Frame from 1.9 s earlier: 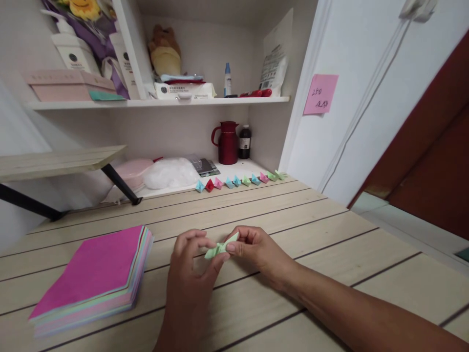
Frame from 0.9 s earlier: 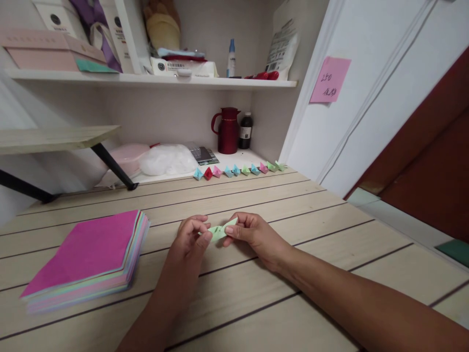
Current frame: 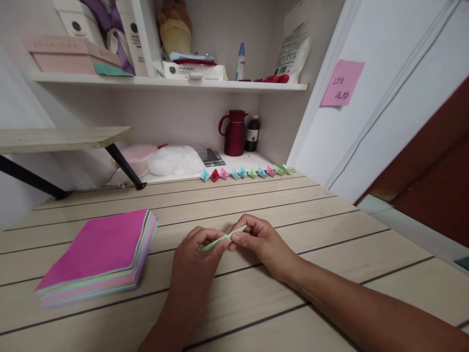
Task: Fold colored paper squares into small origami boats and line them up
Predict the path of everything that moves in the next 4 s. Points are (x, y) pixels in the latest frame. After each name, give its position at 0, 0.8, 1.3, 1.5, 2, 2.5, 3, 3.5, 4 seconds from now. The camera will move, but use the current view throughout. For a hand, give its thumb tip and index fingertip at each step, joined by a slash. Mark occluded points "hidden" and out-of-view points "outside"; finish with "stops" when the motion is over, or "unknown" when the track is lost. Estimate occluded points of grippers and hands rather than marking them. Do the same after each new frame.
light green origami boat: (224, 239) (235, 247) (226, 230) (230, 235) (234, 237) (224, 232) (231, 237) (220, 228) (221, 229)
left hand: (226, 240)/(225, 240) (235, 250)/(233, 256) (232, 235)/(236, 237) (233, 240)/(234, 239) (235, 243)/(232, 248) (228, 237)/(226, 236) (234, 243)/(231, 242) (227, 230)/(231, 236) (229, 236)/(231, 249)
right hand: (233, 236)/(236, 239) (230, 237)/(243, 246) (247, 213)/(231, 226) (250, 214)/(234, 232) (237, 231)/(238, 242) (244, 217)/(238, 245) (231, 235)/(244, 252) (239, 227)/(232, 256) (225, 244)/(229, 261)

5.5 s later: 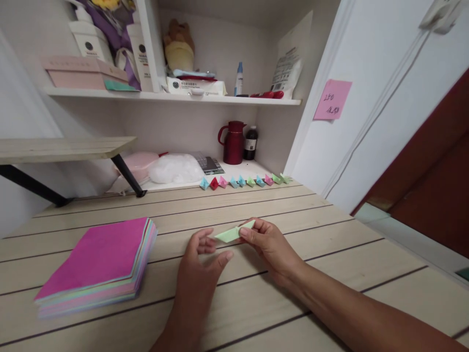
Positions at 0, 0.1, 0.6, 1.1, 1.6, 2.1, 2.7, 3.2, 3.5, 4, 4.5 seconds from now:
light green origami boat: (232, 234) (230, 239) (231, 241) (232, 238) (230, 237) (210, 242) (231, 250) (228, 250) (227, 249) (227, 239) (224, 238)
left hand: (228, 248)/(212, 231) (228, 248)/(220, 239) (227, 247)/(226, 256) (219, 238)/(230, 257) (200, 229)/(218, 238) (220, 241)/(223, 248) (231, 254)/(230, 272) (227, 256)/(226, 276) (231, 259)/(226, 264) (218, 241)/(223, 254) (231, 249)/(221, 233)
right hand: (240, 232)/(242, 235) (238, 236)/(241, 238) (235, 238)/(239, 242) (238, 235)/(240, 239) (243, 239)/(237, 242) (229, 262)/(222, 257) (230, 252)/(236, 252) (229, 253)/(235, 254) (234, 243)/(244, 246) (237, 239)/(239, 240) (235, 239)/(233, 236)

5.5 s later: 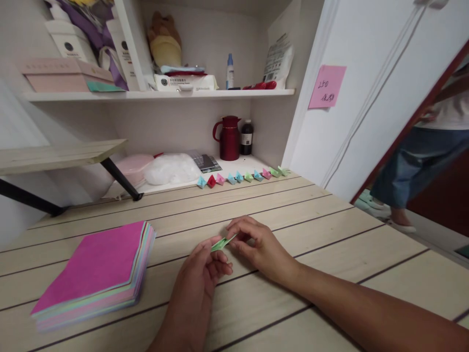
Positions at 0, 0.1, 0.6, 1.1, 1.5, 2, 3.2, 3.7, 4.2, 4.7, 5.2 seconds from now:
light green origami boat: (221, 243) (221, 244) (221, 236) (225, 245) (226, 246) (229, 253) (232, 255) (234, 255) (235, 257) (237, 259) (232, 248)
left hand: (216, 242)/(224, 246) (216, 242)/(222, 246) (198, 235)/(194, 225) (213, 257)/(223, 250) (213, 260)/(223, 257) (218, 261)/(220, 272) (220, 264)/(226, 273) (220, 267)/(226, 275) (226, 264)/(226, 277) (230, 261)/(230, 274) (223, 259)/(224, 270)
right hand: (236, 244)/(229, 243) (236, 243)/(229, 243) (241, 232)/(238, 235) (243, 234)/(239, 239) (242, 236)/(238, 241) (241, 245)/(236, 250) (236, 255)/(231, 249) (238, 259)/(230, 255) (238, 252)/(234, 255) (240, 253)/(235, 256) (240, 232)/(240, 239)

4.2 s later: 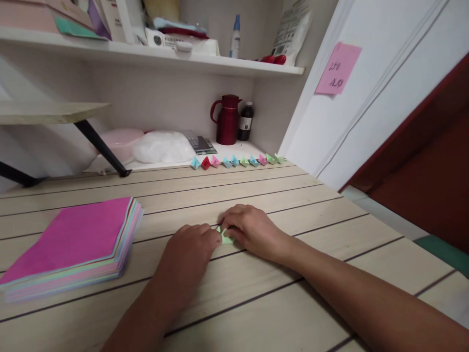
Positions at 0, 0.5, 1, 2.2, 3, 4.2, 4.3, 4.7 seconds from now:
light green origami boat: (225, 236) (227, 237) (222, 227) (216, 223) (217, 220) (221, 210) (221, 212) (215, 226)
left hand: (215, 242)/(214, 254) (220, 240)/(219, 251) (212, 237)/(213, 248) (207, 236)/(212, 240) (202, 226)/(212, 218) (207, 218)/(213, 214) (206, 217)/(213, 213) (194, 210)/(197, 205)
right hand: (228, 231)/(223, 235) (230, 232)/(225, 235) (232, 212)/(231, 219) (233, 209)/(229, 208) (235, 225)/(230, 221) (235, 210)/(231, 213) (235, 211)/(231, 213) (228, 220)/(229, 224)

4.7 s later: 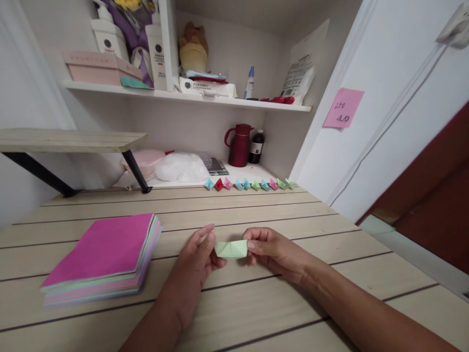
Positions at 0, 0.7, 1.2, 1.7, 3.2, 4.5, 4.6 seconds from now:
light green origami boat: (232, 249) (226, 236) (227, 239) (226, 244) (218, 222) (197, 184) (197, 185)
left hand: (215, 232)/(214, 226) (204, 234)/(206, 234) (213, 247)/(222, 241) (216, 253)/(226, 248) (198, 239)/(206, 239) (208, 251)/(219, 253) (209, 251)/(220, 254)
right hand: (245, 245)/(245, 249) (245, 253)/(243, 242) (239, 256)/(231, 248) (234, 257)/(235, 258) (227, 229)/(226, 229) (202, 189)/(203, 192) (202, 190)/(203, 193)

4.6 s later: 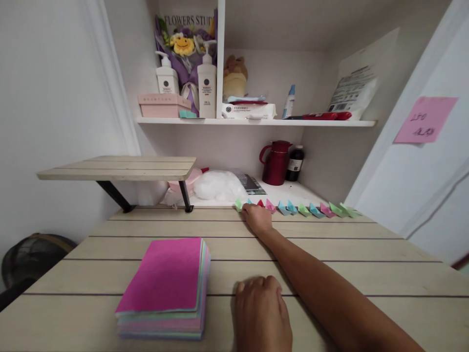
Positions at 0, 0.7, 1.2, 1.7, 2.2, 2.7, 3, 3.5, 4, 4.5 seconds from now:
right hand: (245, 211)/(245, 214) (247, 211)/(247, 213) (247, 211)/(246, 211) (246, 213)/(241, 208) (243, 220)/(235, 209) (241, 219)/(235, 215) (259, 208)/(254, 204) (254, 212)/(249, 207) (253, 211)/(248, 206) (248, 212)/(245, 204)

